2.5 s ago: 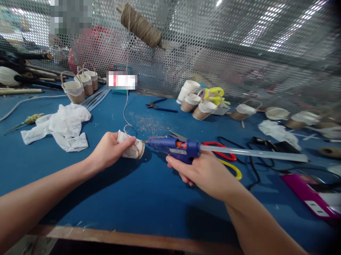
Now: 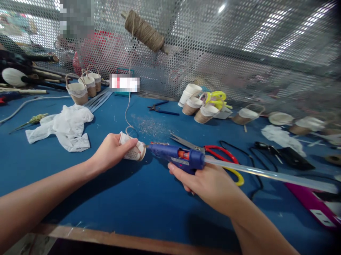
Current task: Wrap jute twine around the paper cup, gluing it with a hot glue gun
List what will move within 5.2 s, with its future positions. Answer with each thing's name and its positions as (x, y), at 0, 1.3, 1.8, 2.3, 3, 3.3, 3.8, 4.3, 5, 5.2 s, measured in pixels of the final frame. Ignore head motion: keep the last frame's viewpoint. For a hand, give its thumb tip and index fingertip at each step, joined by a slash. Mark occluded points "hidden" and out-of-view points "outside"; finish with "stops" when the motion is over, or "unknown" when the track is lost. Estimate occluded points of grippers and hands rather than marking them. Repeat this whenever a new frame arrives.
white paper cup: (133, 148) (133, 148) (133, 149) (133, 148) (133, 148) (131, 143) (134, 147) (140, 159) (139, 163) (139, 162)
blue hot glue gun: (180, 157) (182, 160) (177, 150) (179, 156) (184, 158) (205, 118) (184, 125) (188, 129) stops
jute twine strand: (126, 116) (126, 117) (126, 116) (126, 116) (126, 115) (126, 110) (123, 109) (131, 117) (163, 114) (164, 111)
left hand: (139, 140)/(136, 149) (138, 141)/(137, 149) (139, 142)/(137, 149) (138, 140)/(137, 148) (139, 139)/(137, 147) (135, 133)/(136, 143) (140, 142)/(142, 150) (147, 159)/(139, 172) (149, 152)/(148, 161) (148, 151)/(146, 161)
right hand: (170, 163)/(179, 177) (172, 170)/(178, 184) (167, 158)/(182, 177) (170, 164)/(182, 178) (174, 167)/(180, 174) (193, 124)/(194, 132) (183, 124)/(184, 123) (131, 134)/(127, 138) (162, 127)/(158, 130) (164, 128)/(160, 130)

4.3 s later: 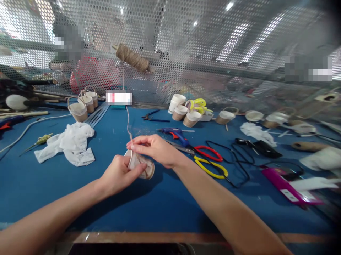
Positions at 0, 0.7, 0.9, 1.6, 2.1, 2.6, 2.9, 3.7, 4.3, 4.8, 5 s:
white paper cup: (140, 165) (140, 169) (139, 168) (140, 169) (140, 167) (137, 165) (131, 157) (131, 155) (132, 154) (136, 153) (138, 152)
jute twine strand: (129, 131) (154, 127) (155, 125) (149, 130) (143, 133) (137, 134) (131, 131) stops
left hand: (146, 165)/(141, 177) (146, 159)/(147, 166) (146, 158)/(145, 166) (146, 162)/(148, 169) (144, 164)/(146, 173) (141, 159)/(142, 165) (133, 144)/(135, 152) (134, 145)/(137, 152) (135, 149)/(138, 153) (140, 159)/(142, 161) (140, 149)/(144, 150)
right hand: (131, 145)/(127, 149) (155, 137)/(152, 139) (156, 138)/(154, 139) (152, 142)/(150, 146) (149, 147)/(148, 151) (144, 150)/(144, 156) (149, 142)/(148, 148) (143, 158)/(144, 158) (144, 157)/(145, 159) (150, 147)/(151, 152) (152, 150)/(153, 156)

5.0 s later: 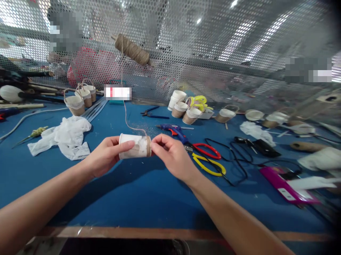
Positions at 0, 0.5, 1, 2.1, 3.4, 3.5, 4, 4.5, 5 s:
white paper cup: (135, 146) (136, 154) (132, 155) (128, 151) stops
blue hot glue gun: (175, 132) (175, 132) (175, 132) (175, 150) (172, 159) (172, 160) (173, 162) stops
left hand: (137, 143)/(142, 144) (142, 150)/(140, 154) (137, 148)/(137, 154) (133, 145)/(132, 152) stops
right hand: (150, 145)/(150, 150) (144, 140)/(135, 145) (167, 126)/(167, 126) (165, 160)/(166, 163) (166, 162)/(162, 168) (166, 161)/(163, 169) (166, 171)/(164, 170) (165, 167)/(163, 172) (167, 166)/(163, 173)

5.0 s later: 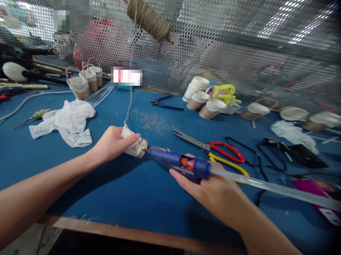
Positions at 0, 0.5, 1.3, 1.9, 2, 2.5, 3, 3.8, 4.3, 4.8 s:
blue hot glue gun: (184, 164) (185, 157) (182, 150) (182, 150) (183, 150) (185, 154) (185, 155) (185, 163) (186, 160) (182, 150)
right hand: (179, 166)/(173, 172) (179, 163)/(173, 163) (172, 157)/(174, 164) (174, 157)/(172, 163) (174, 157)/(172, 164) (176, 160)/(175, 165) (176, 160)/(172, 163) (180, 169)/(172, 172) (178, 163)/(172, 165) (172, 158)/(177, 168)

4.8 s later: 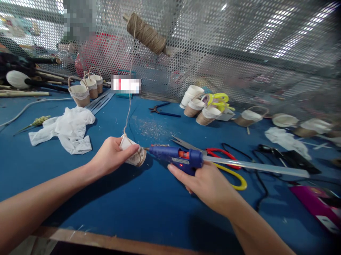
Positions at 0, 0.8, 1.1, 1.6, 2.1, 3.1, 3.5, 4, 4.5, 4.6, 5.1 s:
white paper cup: (133, 152) (134, 150) (135, 153) (137, 157) (139, 162) (140, 164) (139, 161) (128, 145) (130, 145) (129, 144) (136, 145)
blue hot glue gun: (180, 157) (198, 125) (185, 125) (196, 132) stops
jute twine strand: (128, 115) (127, 112) (127, 112) (156, 107) (172, 111) (157, 119) (148, 122) (129, 116) stops
left hand: (139, 146)/(137, 152) (140, 144)/(139, 151) (143, 149)/(141, 156) (145, 153)/(143, 158) (148, 154)/(145, 159) (147, 165)/(147, 165) (145, 164)/(144, 167) (136, 134)/(135, 140) (136, 137)/(137, 139) (136, 138)/(137, 139) (141, 152)/(143, 147)
right hand: (170, 165)/(174, 175) (194, 124)/(193, 130) (177, 123)/(174, 129) (151, 128)/(148, 128) (167, 128)/(164, 130) (156, 136)/(154, 138) (148, 140)/(147, 144) (146, 144)/(146, 145) (143, 151)/(144, 150) (143, 152)/(144, 151) (157, 134)/(153, 146)

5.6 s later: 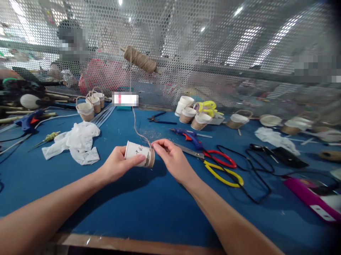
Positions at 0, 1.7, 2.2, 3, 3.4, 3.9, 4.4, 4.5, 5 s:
blue hot glue gun: (189, 137) (186, 135) (188, 129) (179, 154) (178, 158) (177, 161) (177, 158) stops
jute twine strand: (136, 130) (130, 127) stops
left hand: (145, 156)/(146, 155) (141, 150)/(145, 161) (138, 147)/(142, 157) (137, 146)/(137, 159) (136, 145)/(136, 160) (136, 146)/(136, 158) (136, 146)/(137, 158) (136, 146)/(137, 159) (137, 147)/(136, 161)
right hand: (153, 145)/(151, 148) (190, 130)/(192, 129) (186, 133)/(187, 130) (172, 162)/(175, 170) (170, 167)/(187, 183) (169, 170)/(172, 175) (169, 166)/(176, 179) (169, 168)/(183, 184) (170, 167)/(183, 181)

